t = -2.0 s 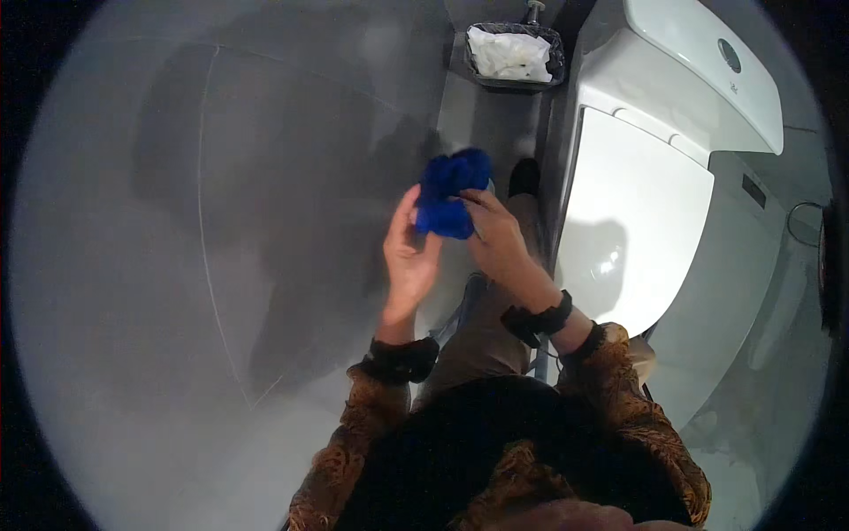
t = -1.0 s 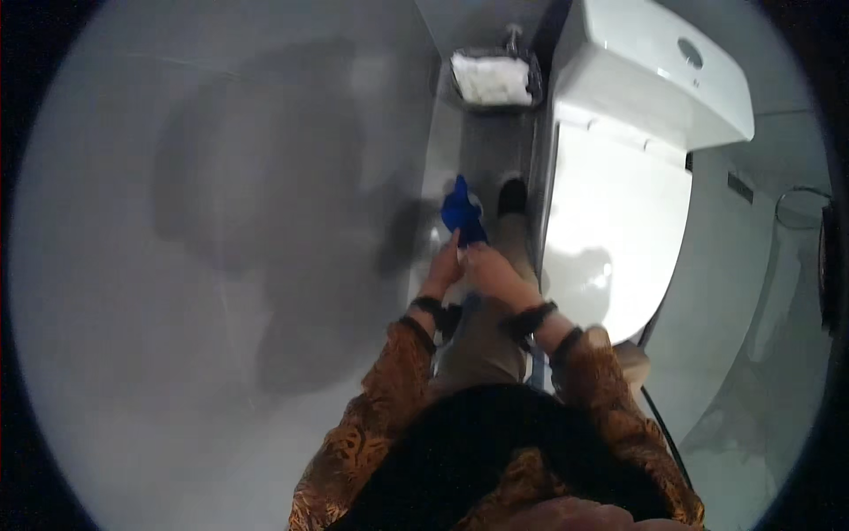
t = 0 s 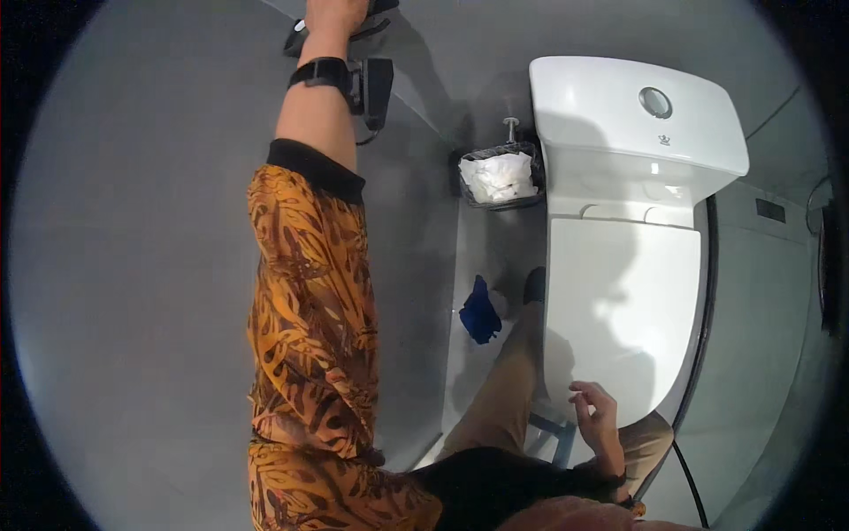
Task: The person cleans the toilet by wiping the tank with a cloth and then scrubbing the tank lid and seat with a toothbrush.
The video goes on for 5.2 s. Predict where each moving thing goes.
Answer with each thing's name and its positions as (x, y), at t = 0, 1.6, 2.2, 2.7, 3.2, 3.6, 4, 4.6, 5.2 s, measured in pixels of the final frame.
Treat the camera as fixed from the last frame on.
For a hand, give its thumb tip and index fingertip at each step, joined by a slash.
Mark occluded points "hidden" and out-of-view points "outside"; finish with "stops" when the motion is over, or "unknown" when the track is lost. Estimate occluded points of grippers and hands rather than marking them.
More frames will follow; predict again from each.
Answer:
white toothbrush: hidden (621, 454) (645, 464) (642, 432) (636, 396) (673, 395) (642, 375) (656, 358) (654, 401)
blue-gray plastic stool: (552, 435) (552, 435) (552, 435) (552, 435) (550, 474) (516, 485) (542, 488) (543, 455) (562, 428)
left hand: outside (589, 474)/(614, 470) (457, 432)/(460, 422) (458, 440)/(453, 435) (466, 466)/(464, 462) (493, 476)/(493, 472) (496, 463)/(498, 459) (460, 381)/(462, 381) (525, 305)/(524, 276)
right hand: (581, 394)/(576, 387) (616, 466)/(603, 460) (631, 473)/(634, 463) (629, 444)/(626, 439) (637, 407)/(631, 403) (662, 411)/(657, 413) (638, 392)/(632, 393) (659, 373)/(646, 377) (650, 421)/(641, 418)

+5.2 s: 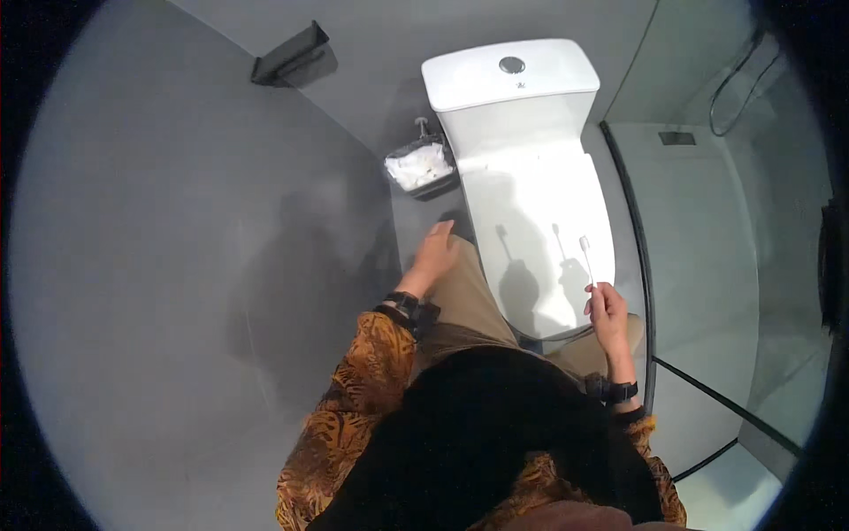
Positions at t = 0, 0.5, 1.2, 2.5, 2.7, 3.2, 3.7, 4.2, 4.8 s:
white toothbrush: (590, 272) (577, 287) (566, 172) (478, 81) (484, 66) (485, 67) (519, 65) (503, 84) (527, 72)
left hand: (457, 243)/(449, 221) (457, 194)/(448, 160) (488, 113)/(457, 84) (445, 82)/(425, 81) (451, 82)/(431, 80) (443, 85)/(423, 82) (436, 88)/(416, 85) stops
right hand: (595, 289)/(587, 292) (584, 306)/(573, 307) (573, 187)/(565, 191) (492, 82)/(493, 96) (490, 73)/(492, 83) (496, 73)/(504, 80) (537, 79)/(531, 65) (525, 96)/(515, 80) (545, 87)/(537, 72)

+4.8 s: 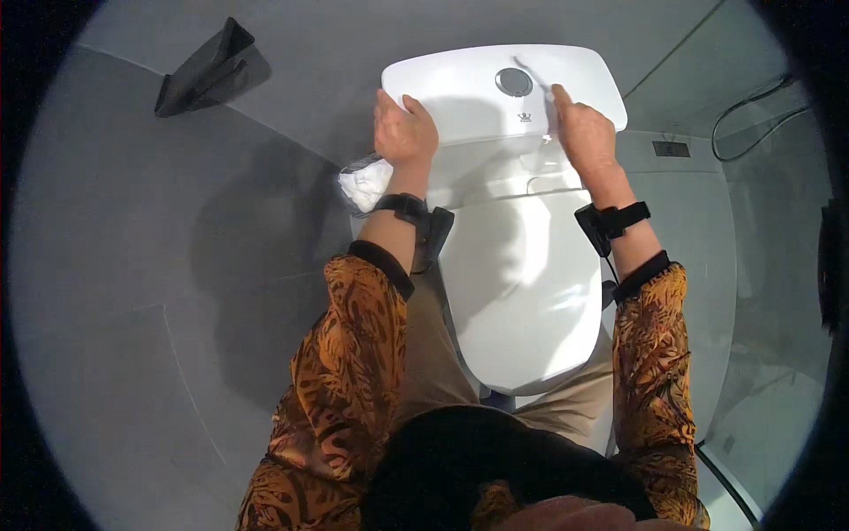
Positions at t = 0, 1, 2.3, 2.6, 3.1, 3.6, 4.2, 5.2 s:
white toothbrush: (547, 86) (576, 135) (568, 129) (562, 115) (597, 84) (609, 116) (595, 159) (472, 146)
left hand: (407, 95)/(387, 95) (411, 99)/(383, 94) (415, 100)/(387, 95) (412, 101)/(384, 97) (414, 100)/(384, 95) (414, 101)/(385, 95) (412, 97)/(385, 95) (487, 153)/(480, 166)
right hand: (569, 112)/(561, 89) (590, 162)/(592, 149) (571, 154)/(574, 151) (575, 130)/(580, 131) (596, 95)/(604, 101) (619, 129)/(624, 139) (600, 185)/(603, 195) (482, 165)/(495, 175)

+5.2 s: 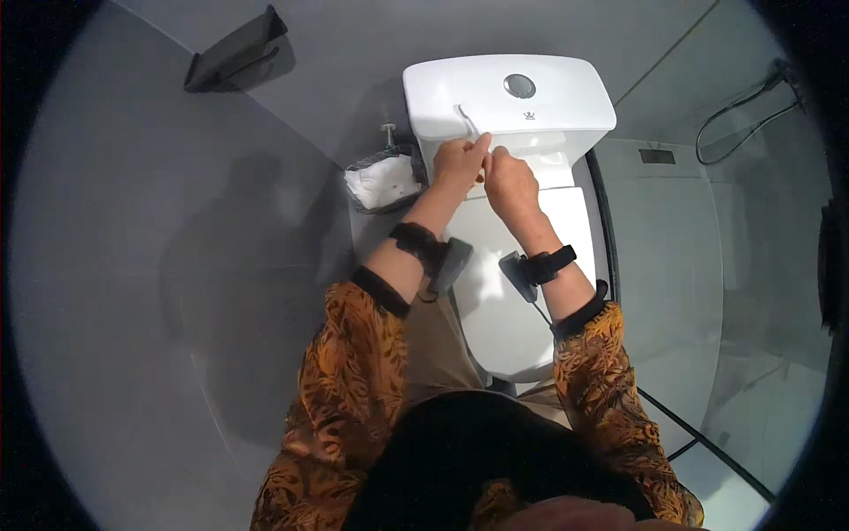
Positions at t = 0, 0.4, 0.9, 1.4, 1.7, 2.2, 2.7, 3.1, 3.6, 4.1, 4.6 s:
white toothbrush: (478, 137) (452, 143) (466, 156) (475, 161) (413, 152) (408, 126) (416, 113) (419, 112) (416, 100) (481, 90) (467, 79)
left hand: (490, 144)/(484, 156) (460, 128)/(471, 143) (471, 136)/(486, 149) (477, 139)/(491, 153) (414, 136)/(427, 148) (407, 127)/(406, 137) (416, 122)/(416, 108) (412, 131)/(422, 109) (404, 115)/(417, 95) (469, 101)/(476, 92) (461, 90)/(467, 81)
right hand: (487, 153)/(498, 164) (534, 87)/(542, 76) (550, 86)/(556, 81) stops

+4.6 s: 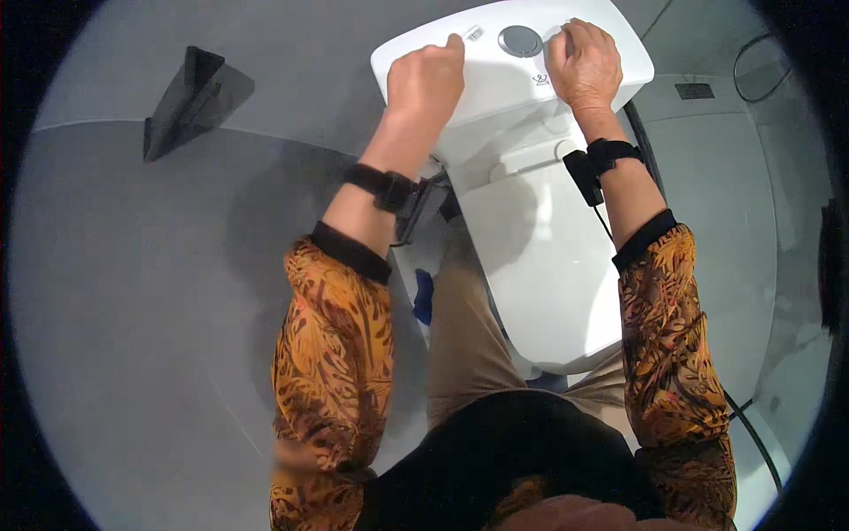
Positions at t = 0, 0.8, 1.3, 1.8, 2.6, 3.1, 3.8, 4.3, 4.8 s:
white toothbrush: (451, 45) (387, 72) (435, 80) (391, 117) (473, 47) (473, 44) (553, 77) (584, 66) (564, 77)
left hand: (447, 61)/(453, 47) (382, 92)/(381, 82) (426, 106)/(431, 80) (389, 140)/(391, 116) (456, 25)/(466, 35) (464, 32)/(475, 39) (474, 44)/(443, 25) (448, 48)/(424, 40) (437, 54)/(417, 52)
right hand: (561, 32)/(567, 26) (563, 34)/(569, 25) (563, 34)/(568, 27) (562, 34)/(566, 27) (557, 45)/(561, 35) (487, 58)/(483, 61) (569, 85)/(577, 96) (586, 76)/(595, 91) (587, 95)/(587, 113)

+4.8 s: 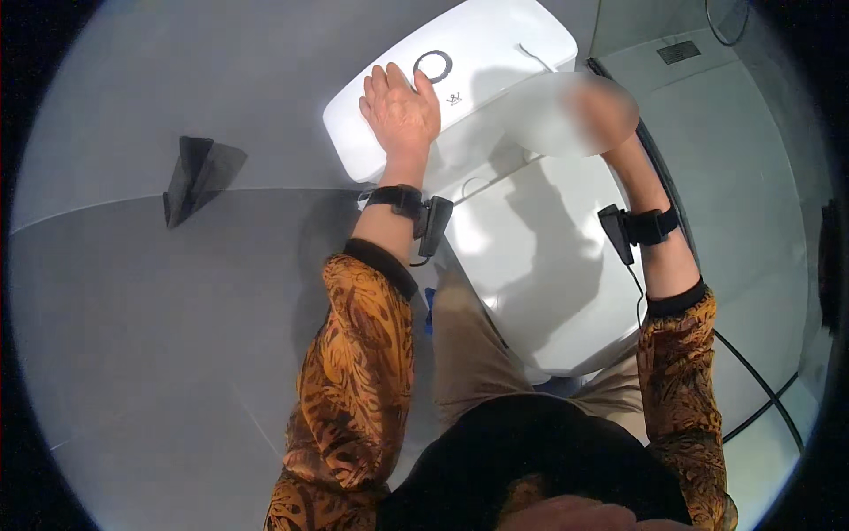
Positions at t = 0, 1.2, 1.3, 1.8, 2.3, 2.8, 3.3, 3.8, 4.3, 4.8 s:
white toothbrush: (550, 70) (549, 124) (558, 113) (517, 136) (543, 124) (593, 106) (573, 47) (567, 105) (517, 126) (475, 155)
left hand: (419, 75)/(400, 78) (434, 68)/(414, 71) (429, 69)/(411, 72) (429, 78)/(410, 82) (432, 86)/(414, 88) (431, 87)/(413, 88) (428, 87)/(409, 88) (434, 86)/(413, 84) (417, 103)/(411, 76) (379, 77)/(392, 63)
right hand: (577, 83)/(582, 102) (565, 129)/(567, 141) (562, 127)/(566, 136) (534, 138)/(550, 141) (563, 131)/(582, 138) (597, 116)/(595, 134) (580, 46)/(596, 64) (575, 117)/(589, 134) (528, 143)/(542, 158) (492, 164)/(511, 177)

